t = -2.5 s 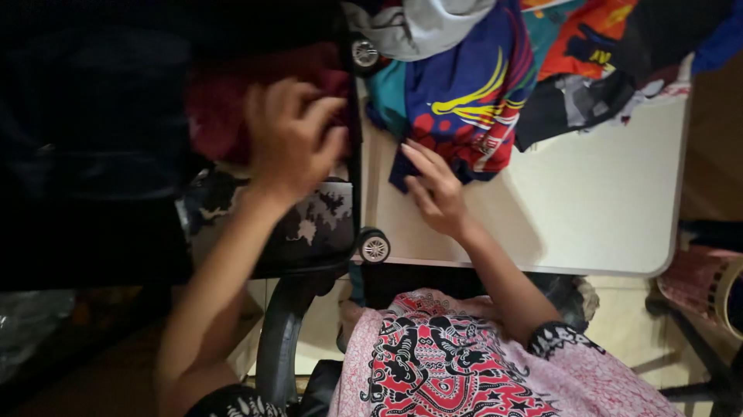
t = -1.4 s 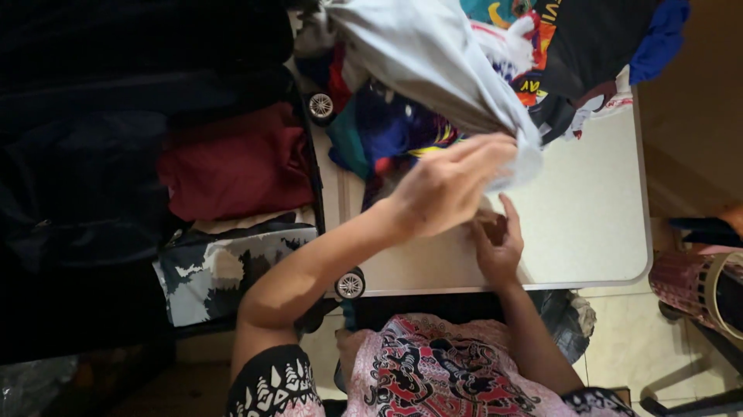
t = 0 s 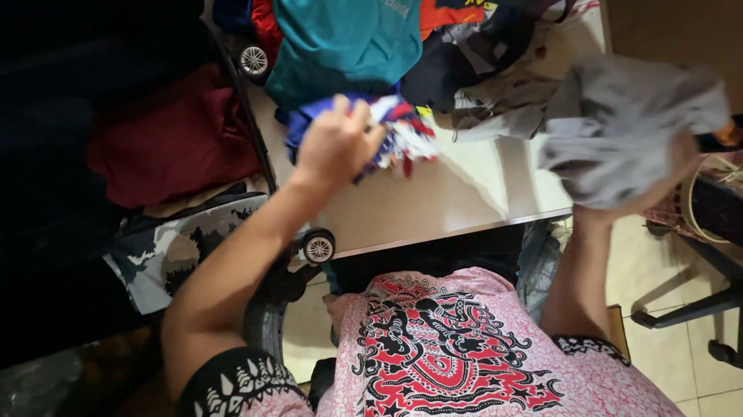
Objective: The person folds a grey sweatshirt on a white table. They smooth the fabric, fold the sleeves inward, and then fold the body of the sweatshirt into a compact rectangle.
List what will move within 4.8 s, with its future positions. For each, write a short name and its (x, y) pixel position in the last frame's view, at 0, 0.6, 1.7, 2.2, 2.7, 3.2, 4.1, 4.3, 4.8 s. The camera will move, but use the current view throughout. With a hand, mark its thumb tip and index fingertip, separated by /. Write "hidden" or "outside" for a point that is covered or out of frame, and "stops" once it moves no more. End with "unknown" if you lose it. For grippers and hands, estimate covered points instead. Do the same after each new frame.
grey sweatshirt: (615, 127) (572, 114) (563, 119) (551, 126) (555, 126) (538, 124) (547, 127) (545, 139) (516, 123)
navy, red and white patterned jersey: (366, 133) (320, 50) stops
left hand: (378, 132)/(372, 134) (467, 179)/(488, 137) (453, 143)/(454, 140) (444, 151)/(463, 141) (444, 114)/(461, 102) (442, 49)/(440, 51) (475, 151)/(474, 138) (476, 140)/(476, 134) (455, 190)/(467, 173)
right hand: (612, 146)/(673, 127) (485, 169)/(500, 146) (491, 175)/(492, 156) (499, 173)/(499, 162) (509, 176)/(503, 175) (501, 180)/(500, 170) (560, 154)/(575, 164) (560, 154)/(565, 157) (599, 153)/(603, 151)

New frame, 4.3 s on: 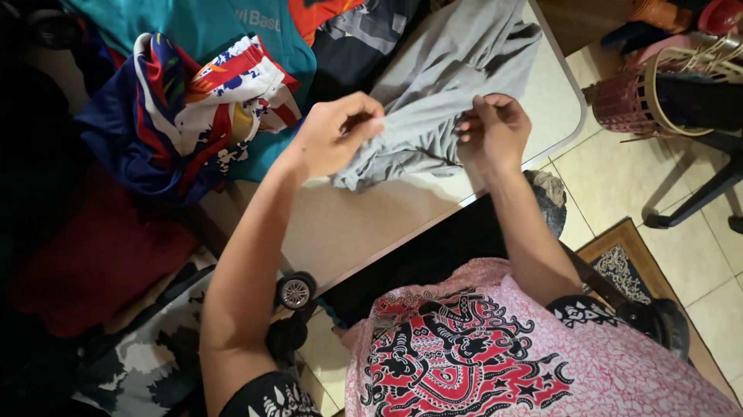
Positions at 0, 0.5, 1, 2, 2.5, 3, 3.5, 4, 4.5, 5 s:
grey sweatshirt: (447, 98) (416, 95) (445, 96) (439, 96) (426, 103) (435, 92) (427, 91) (429, 76) (432, 91) (454, 110)
navy, red and white patterned jersey: (186, 116) (186, 116) (186, 116) (186, 116) (194, 146) (184, 143) (172, 124) (160, 114) stops
left hand: (380, 131)/(380, 125) (382, 187)/(391, 163) (402, 172)/(393, 159) (427, 135)/(418, 106) (253, 132)/(255, 95) (233, 100)/(236, 82) (235, 88)/(232, 71) (428, 117)/(424, 94) (414, 94)/(411, 99) (299, 64)/(316, 74)
right hand: (478, 99)/(485, 100) (512, 83)/(517, 78) (508, 92)/(506, 79) (486, 161)/(467, 159) (473, 127)/(453, 121) (462, 115)/(450, 108) (446, 123)/(437, 111) (444, 127)/(435, 106) (474, 123)/(473, 99) (651, 97)/(652, 74)

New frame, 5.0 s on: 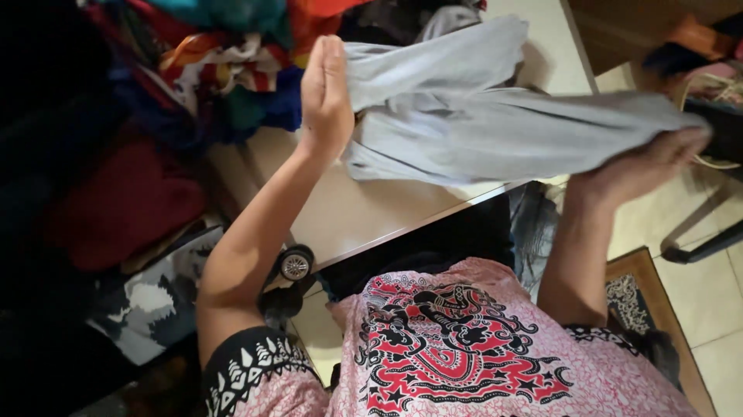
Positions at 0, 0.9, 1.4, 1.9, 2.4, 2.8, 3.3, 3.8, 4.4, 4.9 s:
grey sweatshirt: (482, 116) (418, 99) (420, 104) (442, 98) (437, 62) (446, 90) (423, 85) (457, 88) (450, 75) (438, 71)
left hand: (334, 42)/(349, 55) (373, 82)/(342, 27) (389, 111)/(408, 57) (381, 62)/(379, 47) outside (350, 73)/outside (315, 26)/outside (426, 126)/(394, 35) (342, 57)/(360, 42) (356, 51)/(368, 41)
right hand: (688, 135)/(693, 113) (435, 170)/(440, 159) (445, 94)/(449, 37) (522, 14)/(516, 11) outside (534, 55)/(542, 24) (424, 127)/(455, 49) (475, 66)/(474, 52) (657, 11)/outside (471, 79)/(467, 64)

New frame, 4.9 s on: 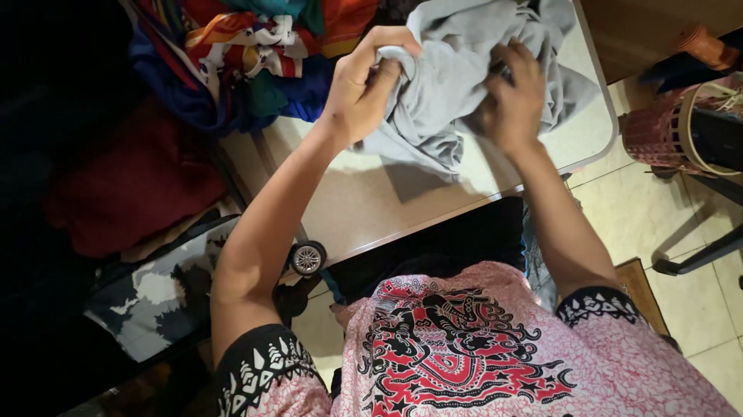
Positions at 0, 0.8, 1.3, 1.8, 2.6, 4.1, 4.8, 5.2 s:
grey sweatshirt: (464, 81) (458, 74) (443, 94) (447, 70) (414, 107) (456, 126) (461, 105) (461, 104)
left hand: (393, 58)/(407, 50) (347, 1)/outside (375, 11)/(386, 18) outside/(240, 23) (326, 30)/(342, 45) (402, 214)/(405, 198) (407, 112)/(401, 87) (386, 63)/(403, 32)
right hand: (491, 90)/(489, 76) (538, 79)/(613, 5) (461, 147)/(485, 116) (623, 30)/(614, 48) (472, 92)/(445, 92) (568, 34)/(557, 13) (441, 152)/(468, 158) (574, 82)/(570, 91)

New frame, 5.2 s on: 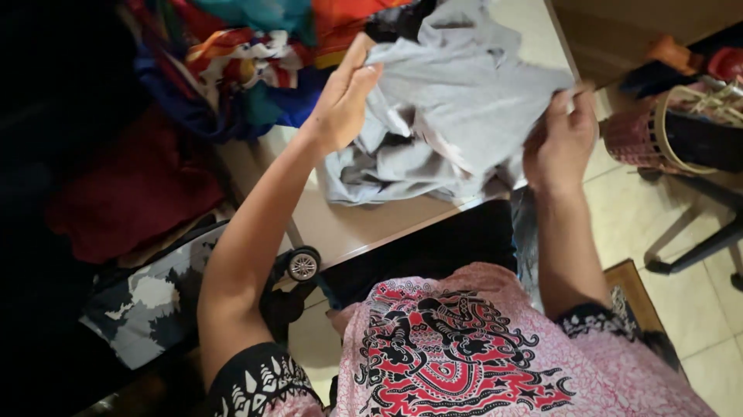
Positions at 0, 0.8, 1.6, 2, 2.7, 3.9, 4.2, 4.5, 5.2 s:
grey sweatshirt: (453, 110) (520, 136) (446, 70) (455, 75) (429, 79) (436, 83) (440, 76) (449, 87) (457, 101)
left hand: (377, 69)/(394, 38) (348, 164)/(333, 133) unknown
right hand: (564, 89)/(560, 98) (653, 94)/(654, 70) (668, 21)/outside (579, 78)/(615, 46) (504, 148)/(511, 146) (508, 132)/(505, 130) (472, 154)/(470, 126) (504, 147)/(496, 141) (601, 143)/(584, 155)

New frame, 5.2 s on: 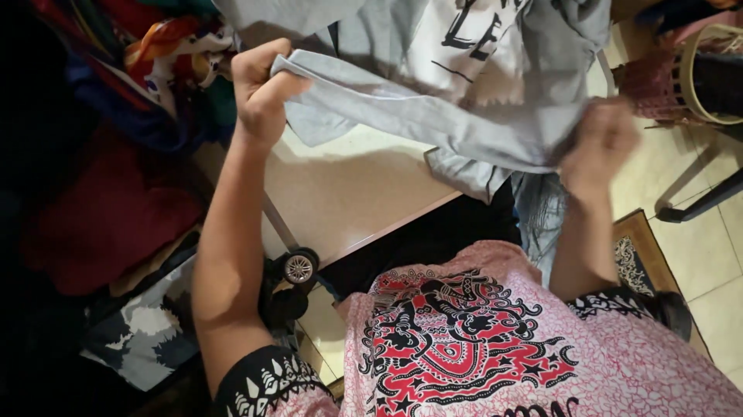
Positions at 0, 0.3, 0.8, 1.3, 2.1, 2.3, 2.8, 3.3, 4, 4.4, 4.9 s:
grey sweatshirt: (447, 81) (421, 82) (420, 83) (412, 83) (432, 71) (417, 76) (432, 72) (432, 72) (463, 87) (461, 95) (451, 98)
left hand: (300, 84)/(296, 79) (328, 145)/(333, 141) (423, 199)/(405, 166) (443, 200)/(452, 185) (442, 179)/(459, 169) (428, 195)/(461, 190) (425, 234)/(461, 203) (396, 92)/(377, 87) (366, 109)/(358, 86) (358, 97)/(346, 53) (278, 15)/(266, 1)
right hand: (609, 108)/(591, 123) (472, 141)/(461, 136) (449, 154)/(449, 154) (569, 129)/(587, 116) (594, 103)/(599, 103) (578, 101)/(583, 98) (505, 128)/(510, 114) (465, 146)/(475, 109) (427, 100)/(434, 50) (441, 19)/(434, 9) outside

